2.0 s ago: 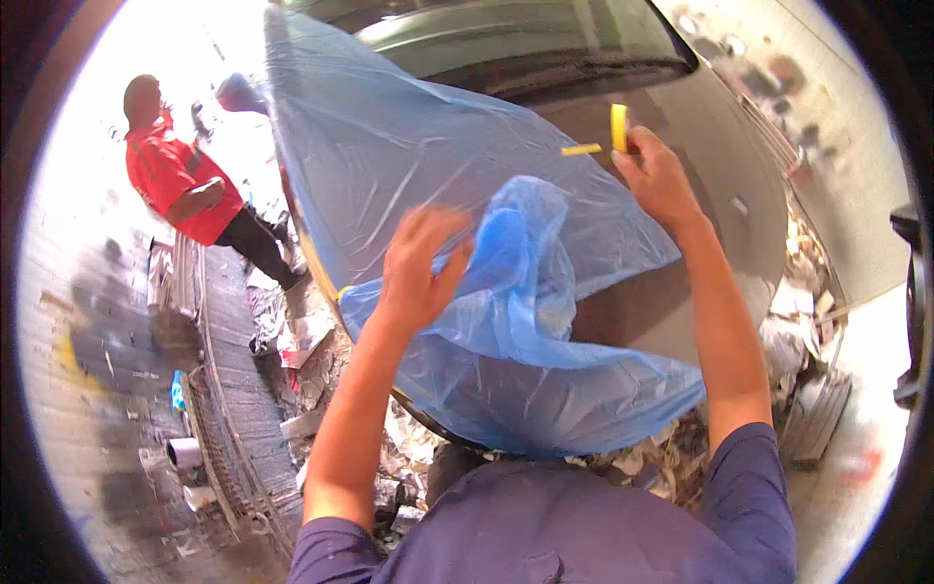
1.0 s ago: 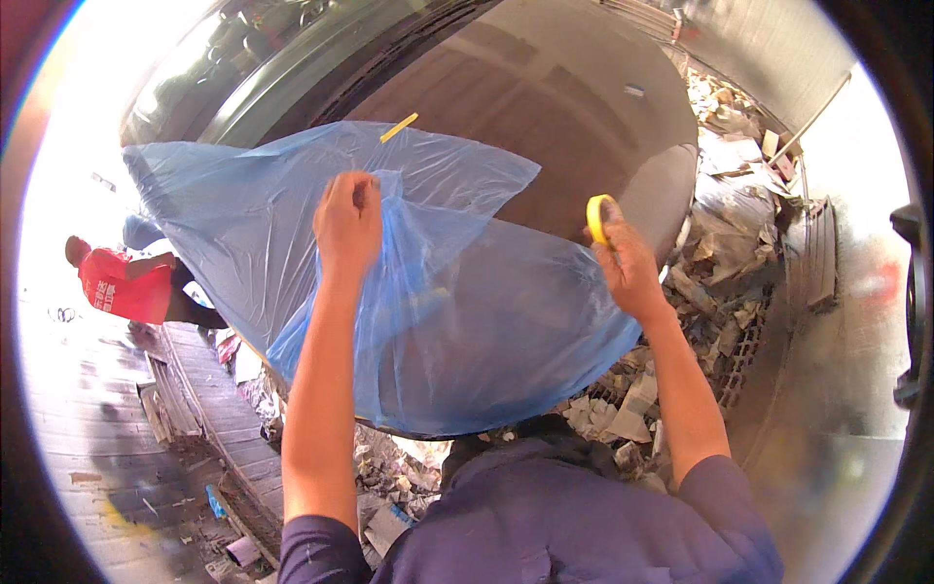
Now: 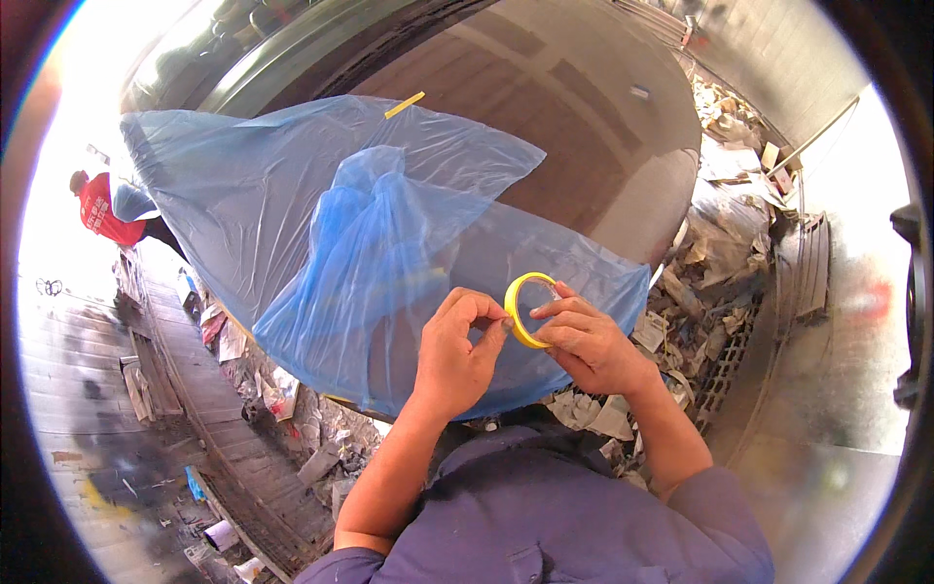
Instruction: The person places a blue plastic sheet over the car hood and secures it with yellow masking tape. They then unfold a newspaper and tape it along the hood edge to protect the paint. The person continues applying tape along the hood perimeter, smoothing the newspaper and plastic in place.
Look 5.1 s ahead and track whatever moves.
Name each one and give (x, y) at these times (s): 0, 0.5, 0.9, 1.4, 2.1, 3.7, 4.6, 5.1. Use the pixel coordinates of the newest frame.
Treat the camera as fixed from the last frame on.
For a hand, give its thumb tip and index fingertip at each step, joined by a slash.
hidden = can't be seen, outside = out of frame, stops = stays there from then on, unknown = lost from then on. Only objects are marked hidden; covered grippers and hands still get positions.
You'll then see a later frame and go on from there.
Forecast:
yellow masking tape roll: (533, 310) (565, 204) (518, 231) (574, 159) hidden (666, 284) (658, 240) (659, 243)
left hand: (503, 321)/(499, 309) (429, 241)/(428, 231) (487, 244)/(486, 247) (472, 216)/(466, 219) (523, 227)/(516, 191) (639, 290)/(630, 283) (630, 266)/(646, 252) (634, 269)/(649, 251)
right hand: (553, 349)/(542, 340) (562, 222)/(581, 228) (520, 250)/(536, 246) (553, 169)/(577, 158) (538, 160)/(554, 147) (657, 305)/(665, 312) (651, 249)/(665, 249) (656, 248)/(661, 251)

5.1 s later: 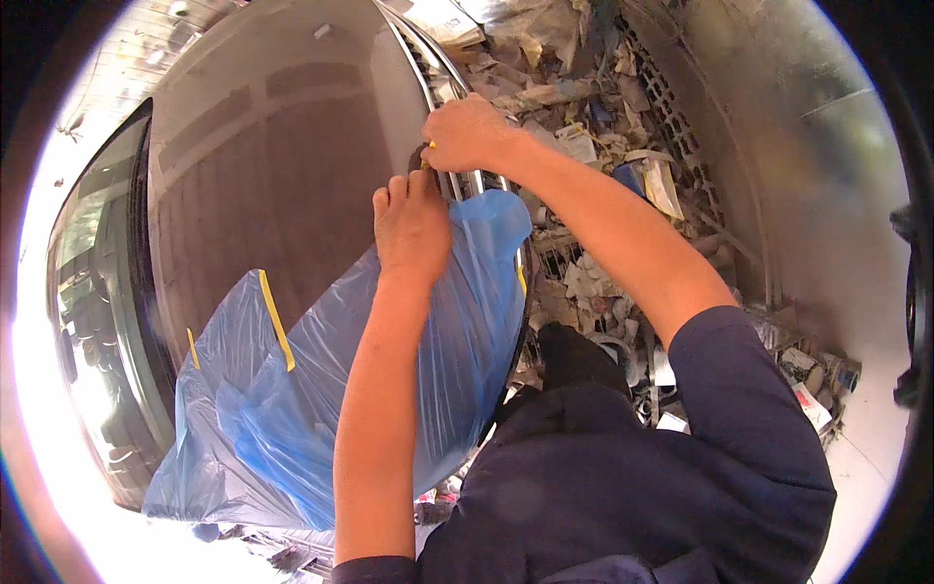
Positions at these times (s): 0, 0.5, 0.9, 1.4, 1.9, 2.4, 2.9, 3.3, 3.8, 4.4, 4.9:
yellow masking tape roll: (433, 145) (470, 121) (500, 103) (553, 294) (572, 405) (578, 461) (572, 468) (584, 473) hidden hidden (831, 407)
left hand: (438, 202)/(429, 170) (436, 199)/(424, 164) (438, 191)/(416, 158) (385, 324)/(363, 284) (412, 487)/(398, 471) (383, 469)/(370, 461) (389, 473)/(373, 466) (395, 470)/(380, 456) (401, 467)/(386, 453) (402, 481)/(394, 471) (459, 511)/(466, 501)
right hand: (435, 155)/(447, 144) (425, 156)/(440, 147) (484, 108)/(505, 113) (595, 374)/(601, 378) (575, 444)/(576, 445) (577, 460)/(578, 462) (569, 469)/(575, 466) (581, 471)/(588, 471) (580, 484)/(580, 482) (598, 492)/(600, 486) (806, 398)/(824, 386)

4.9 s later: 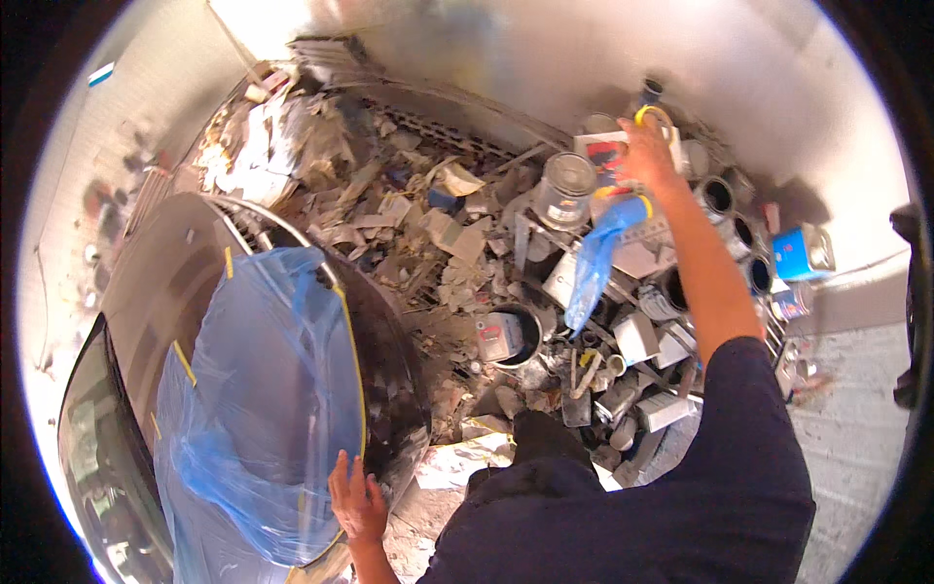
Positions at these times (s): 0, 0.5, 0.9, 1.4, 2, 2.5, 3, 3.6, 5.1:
yellow masking tape roll: (652, 121) hidden hidden hidden (338, 476) (316, 453) (325, 400) (345, 319) (365, 470)
newspaper sheet with red masthead and photo: (628, 190) (647, 186) (728, 137) (454, 404) (343, 481) (378, 498) (309, 472) (291, 369) (357, 448)
left hand: (366, 482)/(355, 460) (381, 507)/(371, 493) (409, 487)/(404, 473) (468, 486)/(424, 434) (373, 538)/(358, 498) (350, 513)/(342, 502) (367, 530)/(313, 518) (399, 479)/(381, 456) (409, 491)/(391, 480)
right hand: (623, 148)/(621, 120) (651, 132)/(657, 129) (759, 84)/(765, 84) (432, 423)/(438, 423) (361, 508)/(362, 485) (337, 473)/(349, 463) (286, 427)/(279, 404) (328, 261)/(320, 262) (366, 494)/(375, 488)

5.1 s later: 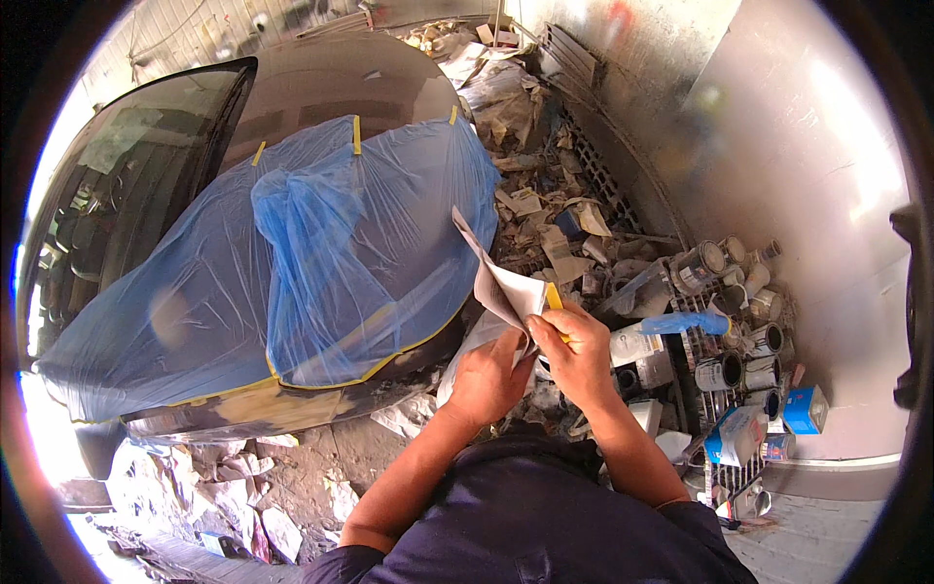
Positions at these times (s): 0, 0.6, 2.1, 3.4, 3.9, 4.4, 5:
yellow masking tape roll: (555, 299) (549, 299) (559, 186) hidden hidden (692, 312) (689, 208)
newspaper sheet with red masthead and photo: (504, 299) (510, 315) (563, 313) (581, 260) (621, 333) (612, 333) (617, 255)
newspaper sheet with orange graphics: hidden hidden (332, 316) (218, 211) (186, 171) stops
left hand: (529, 358)/(519, 340) (523, 344)/(521, 333) (196, 360)/(192, 341) (85, 275)/(91, 256) (161, 248)/(165, 245) (491, 336)/(463, 299) (469, 235)/(476, 215)
right hand: (531, 321)/(537, 323) (525, 322)/(535, 342) (548, 214)/(550, 218) (705, 273)/(703, 264) (701, 336)/(701, 330) (708, 356)/(708, 326) (733, 317)/(733, 307)

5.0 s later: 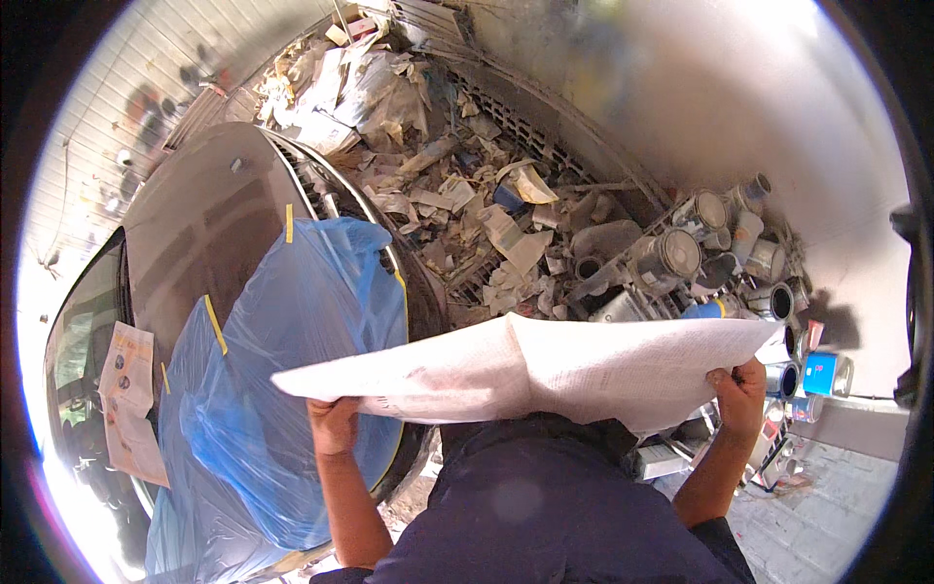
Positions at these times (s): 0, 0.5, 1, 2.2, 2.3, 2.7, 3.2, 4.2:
yellow masking tape roll: (616, 247) (578, 126) (428, 86) (311, 245) (335, 259) (369, 263) (249, 238) (238, 153)
newspaper sheet with red masthead and photo: (522, 368) (418, 243) (352, 201) (383, 256) (403, 255) (465, 255) (381, 232) (313, 226)
left hand: (355, 400)/(349, 378) (287, 309)/(288, 303) (252, 320)/(256, 310) (399, 268)/(385, 286) (385, 247)/(377, 258) (404, 229)/(406, 234) (456, 255)/(454, 258) (313, 358)/(316, 357)
right hand: (713, 370)/(713, 351) (594, 153)/(596, 162) (446, 94)/(446, 93) (333, 222)/(334, 229) (353, 232)/(355, 241) (383, 234)/(385, 243) (261, 219)/(261, 219) (252, 161)/(254, 161)

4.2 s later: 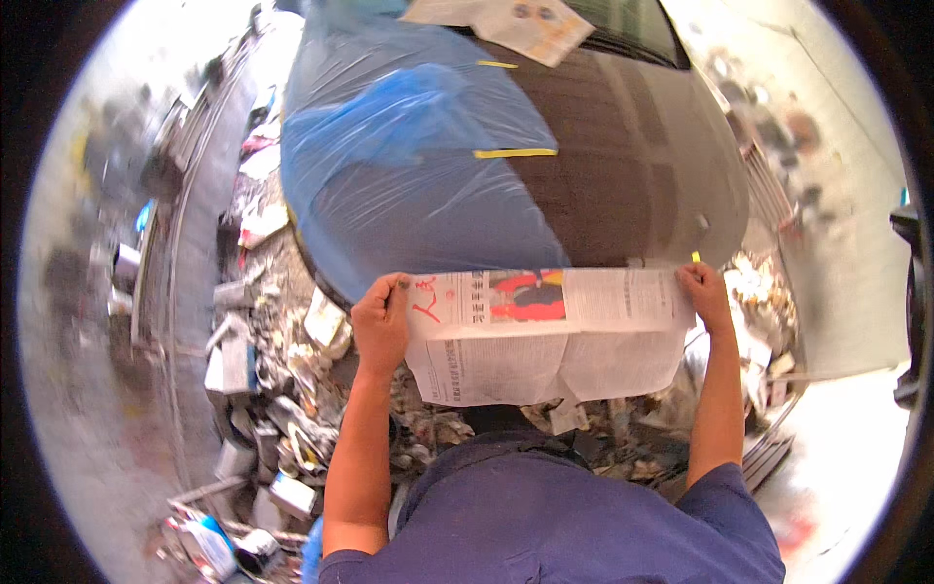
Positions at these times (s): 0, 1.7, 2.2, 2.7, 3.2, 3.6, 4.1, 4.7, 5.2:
yellow masking tape roll: (696, 258) (614, 223) (602, 271) (591, 265) (607, 256) (609, 250) (609, 248) (664, 265) (626, 244)
newspaper sheet with red masthead and photo: (552, 333) (551, 260) (537, 266) (532, 268) (539, 264) (542, 268) (543, 265) (526, 269) (549, 280)
left hand: (400, 282)/(404, 283) (521, 304)/(546, 277) (503, 286)/(510, 249) (474, 302)/(480, 276) (544, 277)/(558, 231) (539, 290)/(552, 240) (529, 290)/(546, 231) (431, 261)/(425, 204) (476, 254)/(466, 203)
right hand: (678, 273)/(678, 273) (589, 250)/(589, 227) (580, 304)/(580, 286) (555, 308)/(572, 290) (571, 286)/(581, 269) (565, 260)/(585, 232) (574, 257)/(584, 232) (644, 263)/(653, 246) (608, 260)/(612, 238)

